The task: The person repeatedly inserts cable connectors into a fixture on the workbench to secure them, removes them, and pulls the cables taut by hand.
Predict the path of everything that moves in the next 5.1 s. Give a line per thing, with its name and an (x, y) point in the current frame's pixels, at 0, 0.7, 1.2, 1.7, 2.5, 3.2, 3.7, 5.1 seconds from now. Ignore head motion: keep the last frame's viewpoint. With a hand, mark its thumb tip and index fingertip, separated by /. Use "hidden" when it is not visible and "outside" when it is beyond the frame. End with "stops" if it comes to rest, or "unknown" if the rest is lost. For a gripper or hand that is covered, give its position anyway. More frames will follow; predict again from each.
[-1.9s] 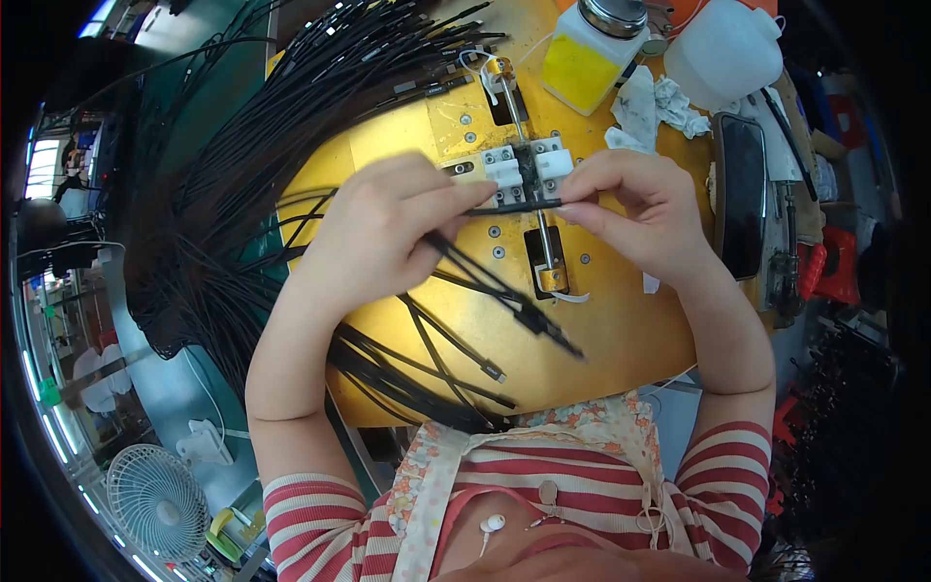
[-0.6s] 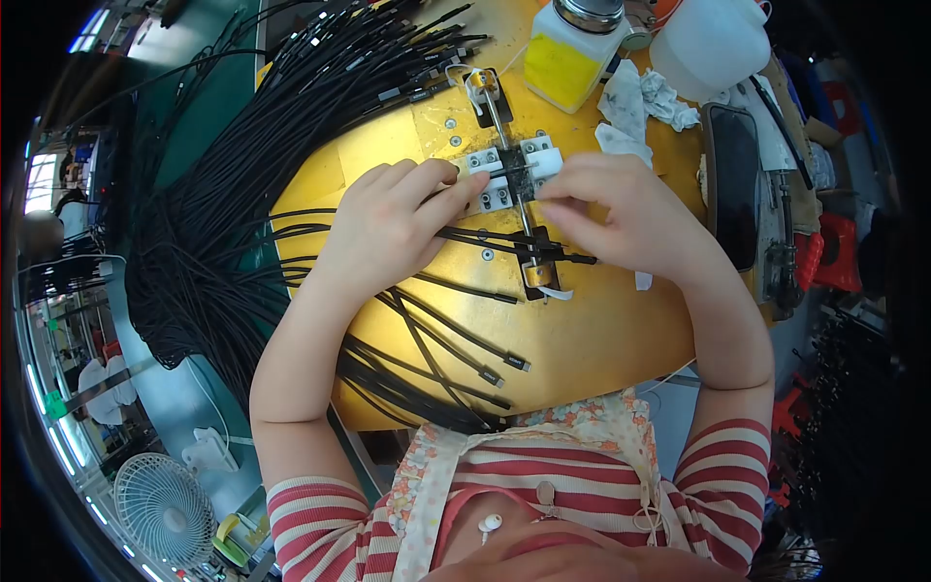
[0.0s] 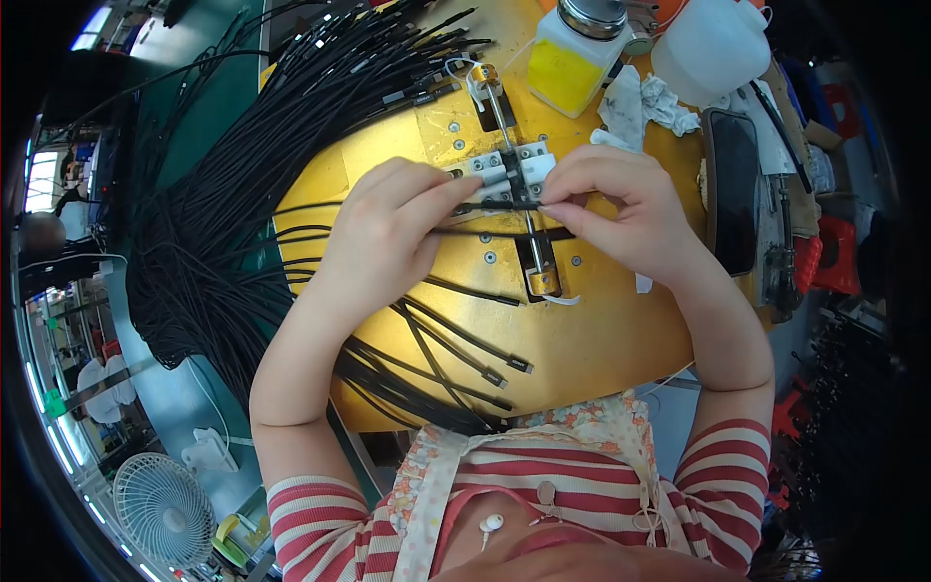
bunch of black cables: (465, 221) (470, 260) (476, 264) (472, 246) (477, 230) (470, 219) (477, 255) (362, 247)
left hand: (436, 220)/(478, 184) (477, 248)/(477, 220) (471, 249)/(479, 226) (453, 213)/(491, 183) (445, 213)/(493, 175) (451, 218)/(491, 177) (484, 248)/(485, 221) (459, 216)/(492, 176)
right hand: (552, 215)/(553, 205) (549, 243)/(544, 229) (555, 236)/(536, 233) (555, 204)/(539, 197) (550, 185)/(547, 180) (547, 231)/(538, 219) (547, 242)/(542, 226) (548, 189)/(543, 176)

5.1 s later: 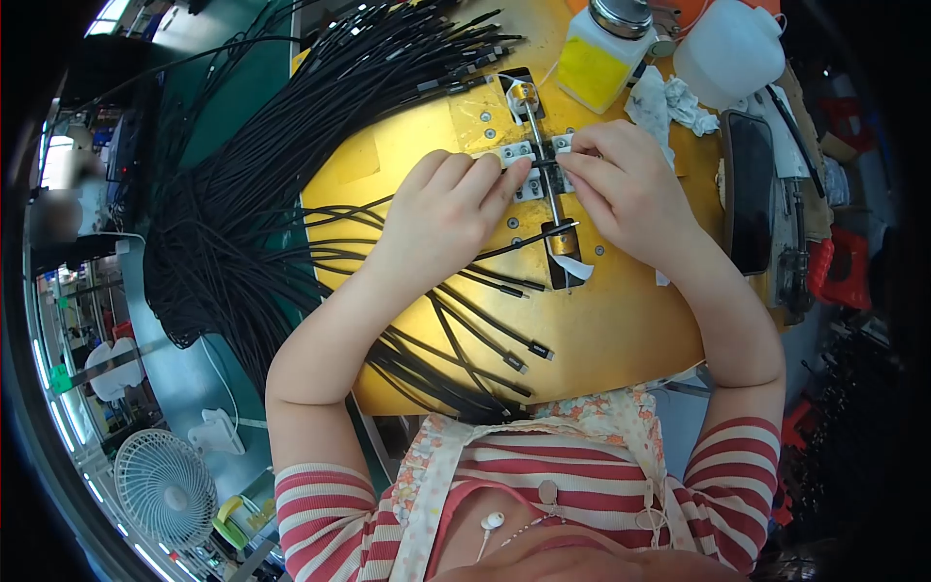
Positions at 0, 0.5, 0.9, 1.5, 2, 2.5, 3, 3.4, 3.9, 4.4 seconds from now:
bunch of black cables: (393, 226) (383, 230) (442, 277) (333, 454) hidden hidden hidden hidden hidden hidden
left hand: (489, 201)/(523, 163) (485, 198)/(519, 163) (473, 296)/(466, 234) (344, 459)/(347, 449) (306, 489)/(308, 478) unknown
right hand: (576, 178)/(572, 165) (585, 183)/(570, 164) (592, 168)/(583, 156) stops

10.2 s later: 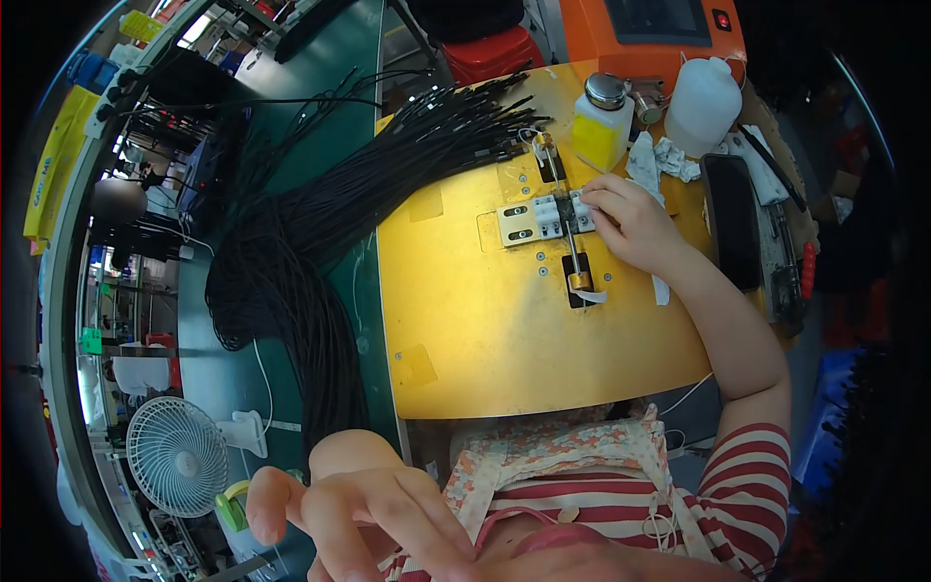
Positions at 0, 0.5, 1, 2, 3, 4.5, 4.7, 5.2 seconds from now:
bunch of black cables: hidden hidden hidden (378, 146) (531, 247) (533, 246) (533, 237) (535, 251)
left hand: outside/(237, 500) (333, 558)/(247, 443) (318, 554)/(276, 434) (372, 148)/(360, 146) (527, 242)/(548, 210) (522, 244)/(545, 210) (516, 235)/(540, 205) (540, 269)/(532, 254)
right hand: (593, 212)/(589, 205) (593, 212)/(589, 204) (593, 212)/(589, 204) (593, 212)/(589, 204) (581, 237)/(577, 223) (592, 246)/(591, 240) (607, 253)/(593, 242) (576, 255)/(570, 242)

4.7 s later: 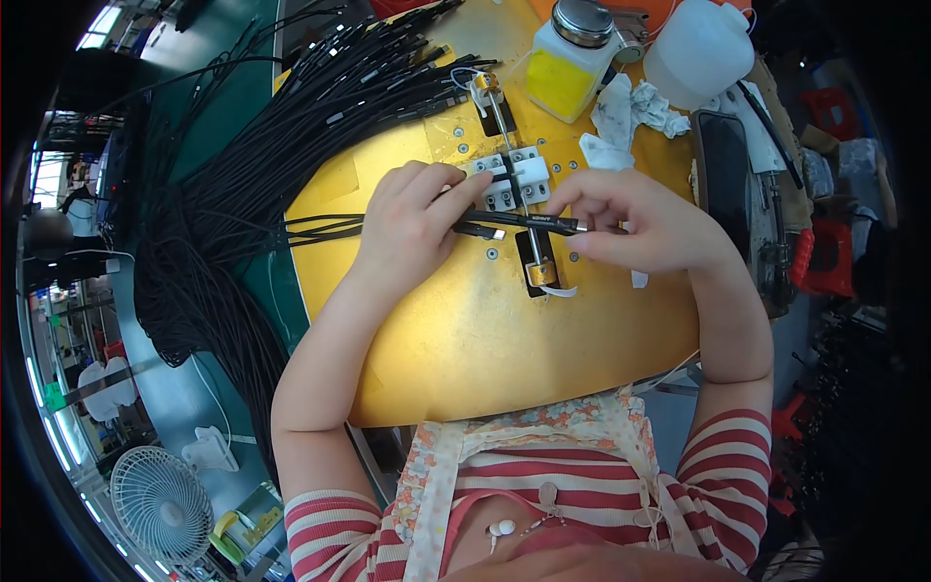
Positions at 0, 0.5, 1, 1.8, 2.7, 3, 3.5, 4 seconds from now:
bunch of black cables: (477, 220) (482, 249) (471, 232) (468, 217) (465, 219) (453, 213) (435, 241) (452, 225)
left hand: (453, 211)/(484, 175) (490, 267)/(477, 247) (463, 234)/(481, 198) (445, 225)/(490, 174) (446, 225)/(485, 181) (427, 225)/(464, 187) (444, 226)/(487, 171) (435, 222)/(489, 174)
right hand: (578, 242)/(559, 226) (539, 254)/(532, 241) (550, 220)/(543, 208) (533, 179)/(535, 172) (549, 222)/(543, 209) (548, 223)/(542, 210) (533, 179)/(537, 171) (543, 190)/(539, 181)

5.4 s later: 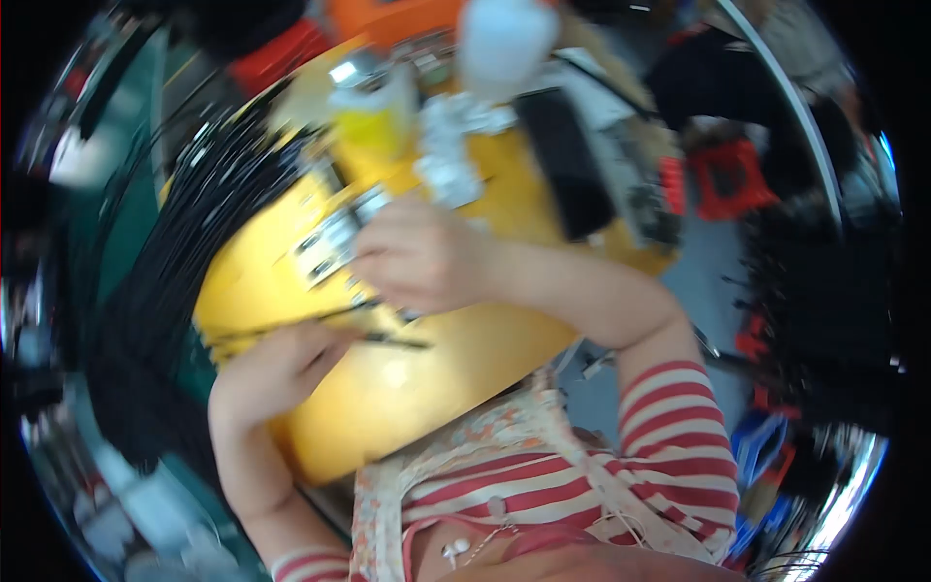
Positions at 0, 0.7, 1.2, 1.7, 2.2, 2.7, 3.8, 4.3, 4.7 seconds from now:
bunch of black cables: (313, 323) (290, 303) (307, 290) (308, 289) (310, 296) (267, 341) (256, 485) hidden hidden
black cable with connector: (273, 354) (273, 354) (273, 354) (273, 354) (273, 354) (269, 423) hidden hidden hidden
black cable with connector: hidden hidden hidden hidden hidden (260, 328) (282, 348) (436, 480) (442, 410)
left hand: (344, 357)/(353, 341) (326, 283)/(317, 238) (319, 273)/(334, 235) (311, 273)/(334, 234) (315, 266)/(328, 231) (356, 407)/(353, 403) (263, 462)/(256, 466) (407, 507)/(364, 523) (241, 375)/(238, 366)
right hand: (377, 287)/(365, 275) (369, 249)/(360, 240) (369, 218)/(371, 212) (379, 224)/(372, 219) (378, 233)/(367, 225) (364, 304)/(361, 301) (524, 330)/(505, 337) (648, 505)/(684, 543) (845, 373)/(856, 369)

